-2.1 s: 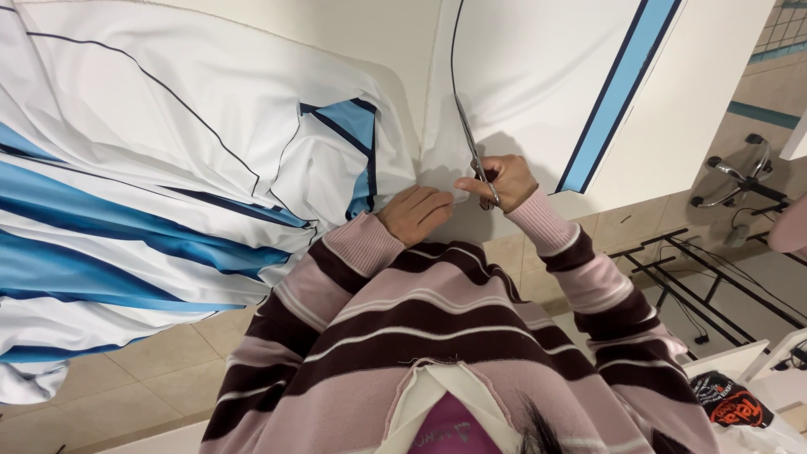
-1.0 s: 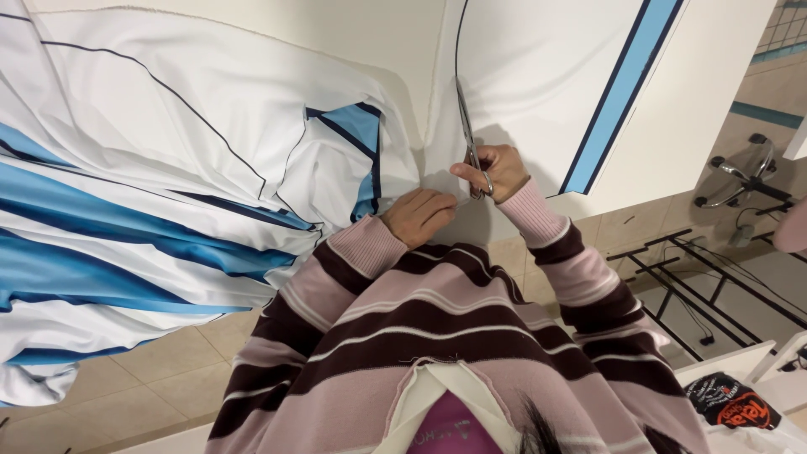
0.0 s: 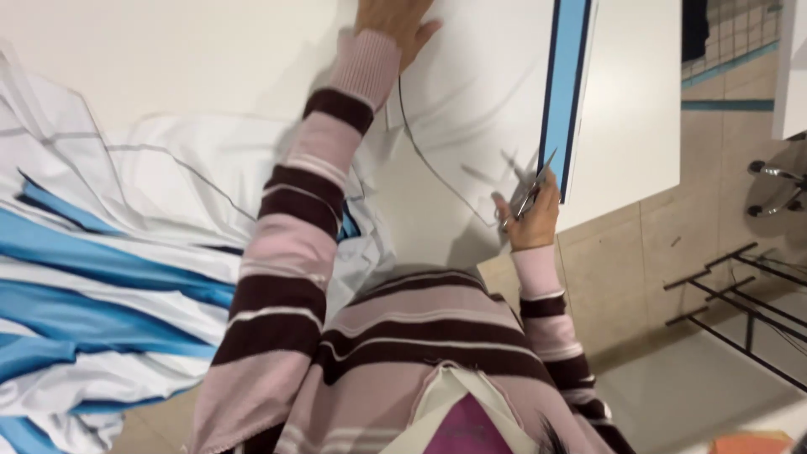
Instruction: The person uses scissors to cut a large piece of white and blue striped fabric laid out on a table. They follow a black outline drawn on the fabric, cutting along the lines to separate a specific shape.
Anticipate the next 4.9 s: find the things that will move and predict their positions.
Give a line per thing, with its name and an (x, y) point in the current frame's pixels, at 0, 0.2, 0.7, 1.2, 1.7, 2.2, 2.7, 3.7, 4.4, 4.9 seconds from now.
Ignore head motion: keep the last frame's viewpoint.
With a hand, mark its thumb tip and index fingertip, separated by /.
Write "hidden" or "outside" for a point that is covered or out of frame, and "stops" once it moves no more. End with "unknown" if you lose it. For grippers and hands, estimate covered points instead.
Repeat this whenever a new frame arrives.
metal scissors: (530, 192) (522, 183) (493, 206) (439, 203) (445, 197) (443, 192) (438, 186) (431, 181) (422, 172) (422, 177)
white fabric panel with blue stripe and black outline: (485, 76) (446, 74) (443, 58) (449, 87) (449, 88) (450, 88) (448, 87) (445, 82) (445, 78) (439, 74)
right hand: (494, 197)/(548, 168) (486, 194)/(538, 154) (475, 216)/(483, 198) (435, 226)/(440, 224) (439, 224)/(449, 218) (441, 222)/(453, 218) (433, 215)/(442, 213) (425, 211)/(436, 214) (412, 199)/(426, 205) (410, 204)/(422, 206)

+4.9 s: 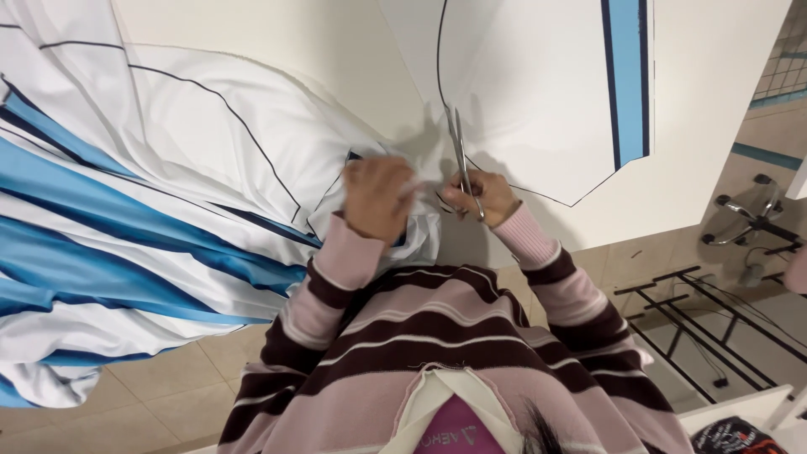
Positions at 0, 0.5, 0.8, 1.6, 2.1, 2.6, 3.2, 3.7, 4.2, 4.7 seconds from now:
metal scissors: (463, 166) (578, 177) (616, 156) (473, 200) (476, 199) (476, 198) (470, 187) (470, 183) (468, 179) (466, 171)
left hand: (413, 187)/(411, 174) (417, 57)/outside (422, 147)/(409, 96) (428, 191)/(425, 185) (432, 198)/(428, 193) (434, 202)/(429, 196) (433, 206)/(433, 201) stops
right hand: (446, 194)/(455, 197) (542, 184)/(595, 158) (575, 164)/(631, 139) (465, 227)/(469, 223) (468, 228)/(477, 223) (468, 228)/(477, 224) (459, 218)/(467, 215) (460, 216)/(471, 214) (459, 211)/(469, 212) (450, 202)/(461, 206)

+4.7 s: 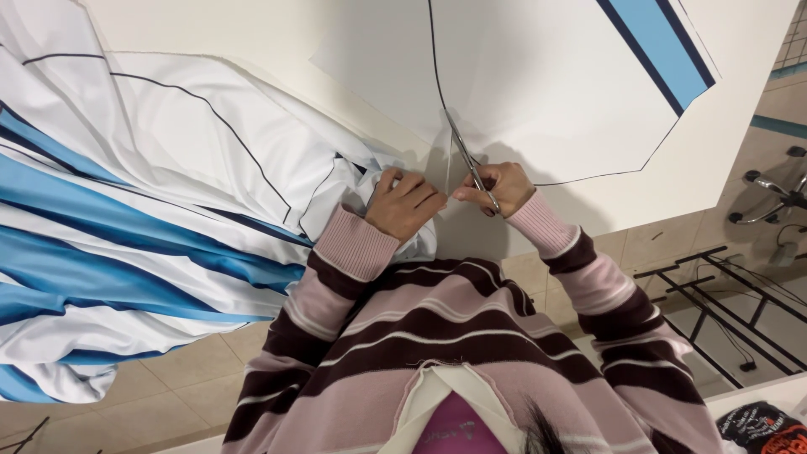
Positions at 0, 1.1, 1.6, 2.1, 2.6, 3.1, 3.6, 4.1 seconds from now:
metal scissors: (469, 161) (451, 144) (454, 144) (451, 130) (453, 130) (499, 187) (645, 113) (462, 217)
white fabric panel with blue stripe and black outline: (532, 53) (549, 46) (556, 45) (555, 44) (559, 43) (562, 50) (553, 63) (536, 83)
left hand: (441, 201)/(437, 199) (439, 209)/(442, 205) (443, 210)/(442, 204) (444, 211)/(443, 206) (445, 212)/(444, 207) (357, 110)/(346, 69) (413, 179)/(393, 128) (417, 180)/(413, 172)
right hand: (454, 194)/(466, 198) (436, 181)/(448, 186) (439, 179)/(453, 187) (433, 160)/(442, 173) (433, 161)/(446, 172) (479, 203)/(486, 184) (593, 132)/(661, 105) (459, 248)/(466, 241)

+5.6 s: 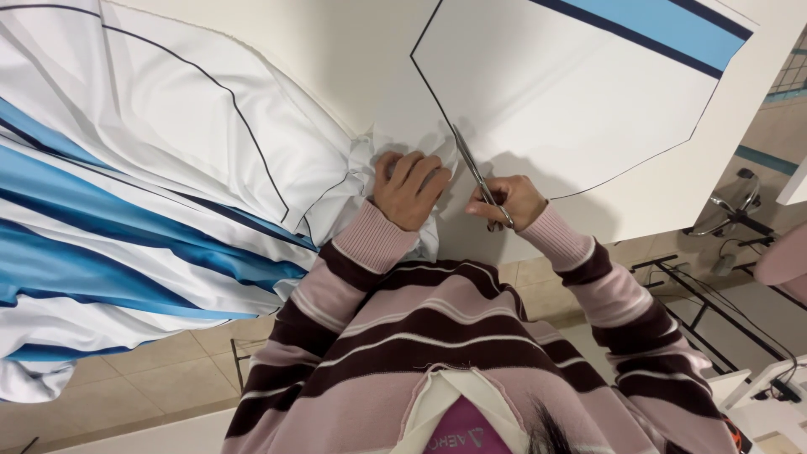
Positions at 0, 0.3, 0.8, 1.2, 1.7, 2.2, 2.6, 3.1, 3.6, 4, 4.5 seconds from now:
metal scissors: (475, 174) (475, 165) (477, 167) (470, 154) (466, 148) (469, 150) (465, 143) (469, 139) (463, 128) (466, 127) (467, 120)
right hand: (468, 210)/(477, 208) (464, 200)/(475, 201) (468, 203)/(484, 206) (458, 192)/(473, 192) (456, 190)/(472, 190) (462, 193)/(480, 194) (455, 185)/(472, 181) (461, 183)/(482, 181) (454, 171)/(472, 170) (455, 167)/(475, 165) (455, 160)/(475, 158)

